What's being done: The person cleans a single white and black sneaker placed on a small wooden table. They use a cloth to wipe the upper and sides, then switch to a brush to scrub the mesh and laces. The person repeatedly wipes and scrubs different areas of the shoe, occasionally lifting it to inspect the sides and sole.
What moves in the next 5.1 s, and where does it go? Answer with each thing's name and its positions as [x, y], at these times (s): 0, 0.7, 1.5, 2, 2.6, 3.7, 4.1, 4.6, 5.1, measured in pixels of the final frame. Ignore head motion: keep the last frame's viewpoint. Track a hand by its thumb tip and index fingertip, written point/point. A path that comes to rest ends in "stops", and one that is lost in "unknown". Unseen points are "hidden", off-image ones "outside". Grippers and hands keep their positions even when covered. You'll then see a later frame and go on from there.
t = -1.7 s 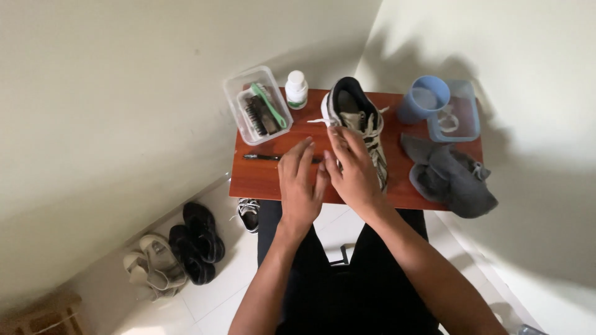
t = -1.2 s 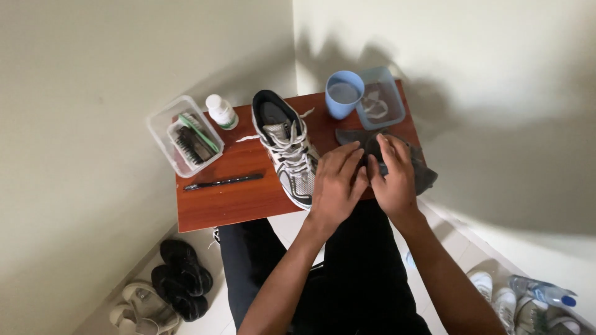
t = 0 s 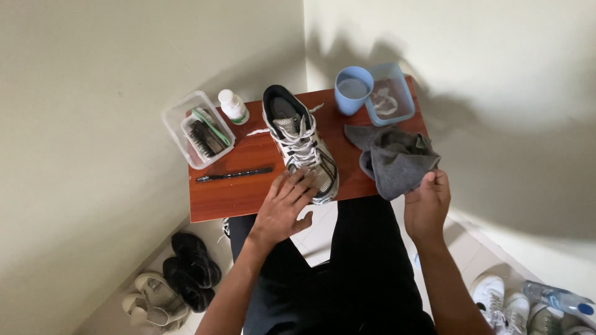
white and black sneaker: [301, 145] [298, 142] [295, 136] [295, 136] [290, 133] [294, 135] [293, 133] [286, 128] [290, 127]
gray cloth: [398, 160] [388, 160] [372, 175] [384, 158] [376, 163] [374, 167] [373, 168] [369, 161] [371, 157]
left hand: [314, 211]/[319, 189] [318, 195]/[325, 170] [314, 195]/[320, 168] [313, 195]/[317, 168] [326, 184]/[325, 163] [326, 185]/[326, 167] [326, 183]/[324, 165] [319, 176]/[310, 154] [326, 177]/[316, 155]
right hand: [435, 171]/[425, 173] [357, 193]/[356, 183] [349, 201]/[349, 199] [408, 165]/[401, 167] [352, 178]/[353, 186] [378, 162]/[370, 155] [387, 161]/[379, 156] [384, 143]/[392, 134] [338, 174]/[345, 164]

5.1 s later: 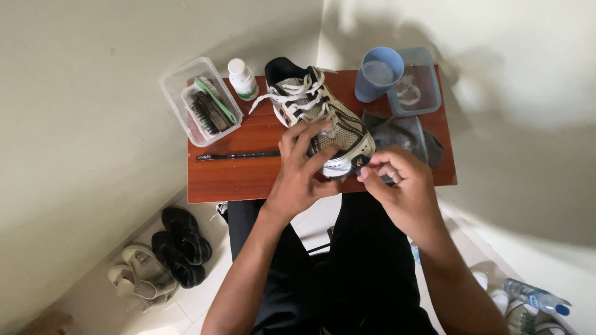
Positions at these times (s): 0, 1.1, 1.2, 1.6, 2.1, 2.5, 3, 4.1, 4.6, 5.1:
white and black sneaker: [317, 116] [303, 129] [301, 130] [295, 131] [312, 135] [303, 149] [307, 163] [308, 158] [308, 159] [313, 178]
left hand: [350, 175]/[342, 150] [309, 196]/[312, 174] [312, 202]/[310, 173] [279, 197]/[271, 180] [278, 197]/[275, 187] [302, 189]/[284, 159] [302, 199]/[282, 155] [309, 199]/[294, 211] [321, 195]/[276, 193] [320, 222]/[318, 209]
right hand: [363, 173]/[371, 162] [327, 183]/[336, 163] [330, 185]/[339, 165] [300, 144]/[310, 111] [297, 124]/[309, 110] [323, 134]/[321, 121] [333, 144]/[325, 132] [246, 294]/[258, 275] [223, 328]/[235, 307] [250, 301]/[248, 254]

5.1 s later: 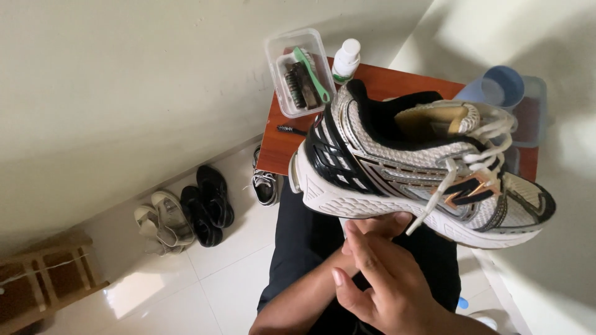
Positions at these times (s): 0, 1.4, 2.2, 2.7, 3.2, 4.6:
white and black sneaker: [414, 172] [413, 170] [404, 164] [394, 165] [392, 168] [367, 155]
left hand: [410, 217]/[410, 204] [341, 244]/[341, 225] [328, 270]/[329, 249] [361, 212]/[362, 193] [365, 204]/[367, 192] [346, 194]/[342, 168]
right hand: [336, 272]/[351, 226] [334, 269]/[350, 218] [334, 270]/[372, 202] [330, 277]/[367, 205] [336, 286]/[371, 216] [381, 260]/[417, 217]

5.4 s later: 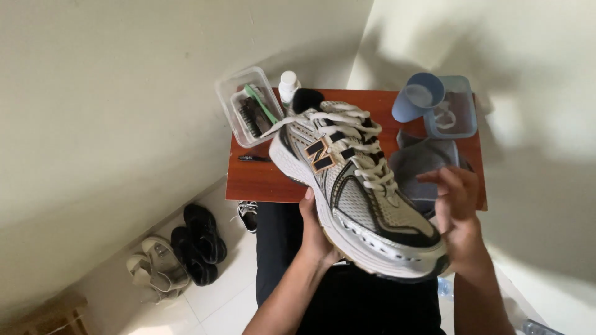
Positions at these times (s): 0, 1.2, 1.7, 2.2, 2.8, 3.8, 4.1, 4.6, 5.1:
white and black sneaker: [354, 184] [334, 147] [336, 144] [337, 138] [328, 134] [333, 142] stops
thin black brush: [257, 158] [257, 158] [261, 145] [236, 163] [248, 157] [340, 148] [343, 148] [386, 140] [480, 115]
left hand: [311, 190]/[346, 170] [252, 177]/[249, 169] [248, 167]/[245, 167] [222, 180]/[220, 180] [219, 184]/[216, 184] [290, 184]/[282, 168] [290, 188]/[287, 171] [341, 171]/[332, 144] [449, 151]/[449, 126]
right hand: [432, 218]/[444, 173] [323, 201]/[309, 180] [315, 197]/[306, 174] [315, 189]/[301, 165] [308, 184]/[302, 153] [356, 160]/[356, 152] [359, 164]/[358, 157] [393, 161]/[389, 156] [485, 135]/[484, 132]

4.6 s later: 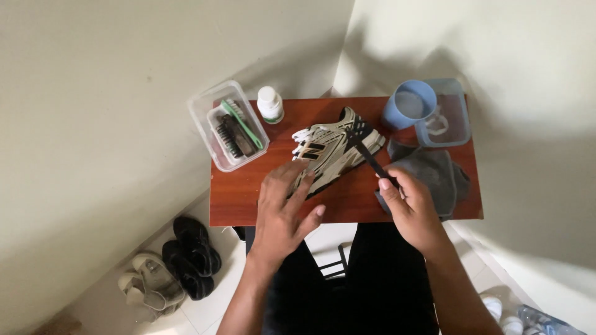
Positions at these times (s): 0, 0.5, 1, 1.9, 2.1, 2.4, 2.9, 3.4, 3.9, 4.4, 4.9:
thin black brush: [373, 163] [464, 132] [452, 132] [443, 127] [450, 133] [464, 130] [504, 116] [448, 148] [322, 179] [324, 208] [306, 247]
left hand: [327, 204]/[316, 173] [441, 175]/[441, 148] [430, 141]/[437, 130] [424, 144]/[434, 138] [429, 147]/[436, 139] [440, 156]/[441, 143] [454, 150]/[448, 139] [400, 183]/[397, 168] [333, 182]/[335, 200] [327, 198]/[336, 218] [307, 238]/[321, 258]
right hand: [383, 180]/[378, 172] [478, 147]/[476, 141] [477, 134]/[481, 147] [464, 135]/[468, 147] [480, 139]/[476, 153] [486, 138]/[476, 158] [512, 125]/[490, 144] [454, 167]/[436, 172] [343, 205]/[341, 215] [405, 103]/[400, 115] [330, 177]/[315, 175]

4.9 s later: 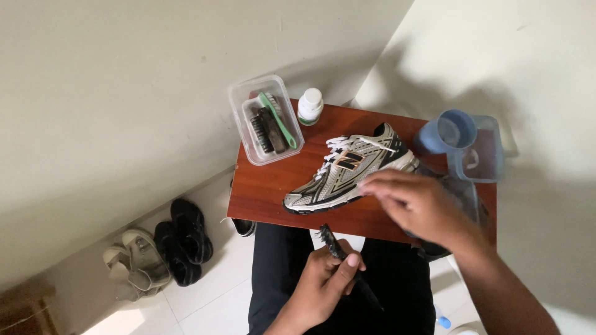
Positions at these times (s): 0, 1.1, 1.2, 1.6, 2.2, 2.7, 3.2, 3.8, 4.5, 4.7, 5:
white and black sneaker: [352, 169] [352, 169] [352, 169] [352, 169] [348, 175] [335, 186] [351, 196] [356, 196] [364, 201] [363, 203] [364, 197]
thin black brush: [346, 262] [323, 268] [331, 262] [384, 224] [454, 188] [403, 185] [380, 263] [368, 262] [381, 261] [371, 266] [383, 256]
left hand: [354, 254]/[360, 276] [326, 257]/[336, 277] [336, 255]/[345, 271] [368, 242]/[362, 222] [321, 221]/[319, 193] [294, 234]/[282, 202] [321, 264]/[325, 245] [333, 269]/[342, 251] [336, 264]/[353, 259] [337, 268]/[350, 264] [338, 269]/[349, 265]
right hand: [377, 195]/[365, 191] [347, 233]/[336, 227] [358, 243]/[351, 232] [384, 238]/[370, 226] [447, 198]/[439, 192] [418, 189]/[399, 202] [388, 256]/[407, 264] [369, 259]/[398, 261] [392, 258]/[416, 262] [382, 262]/[404, 266] [390, 251]/[410, 260]

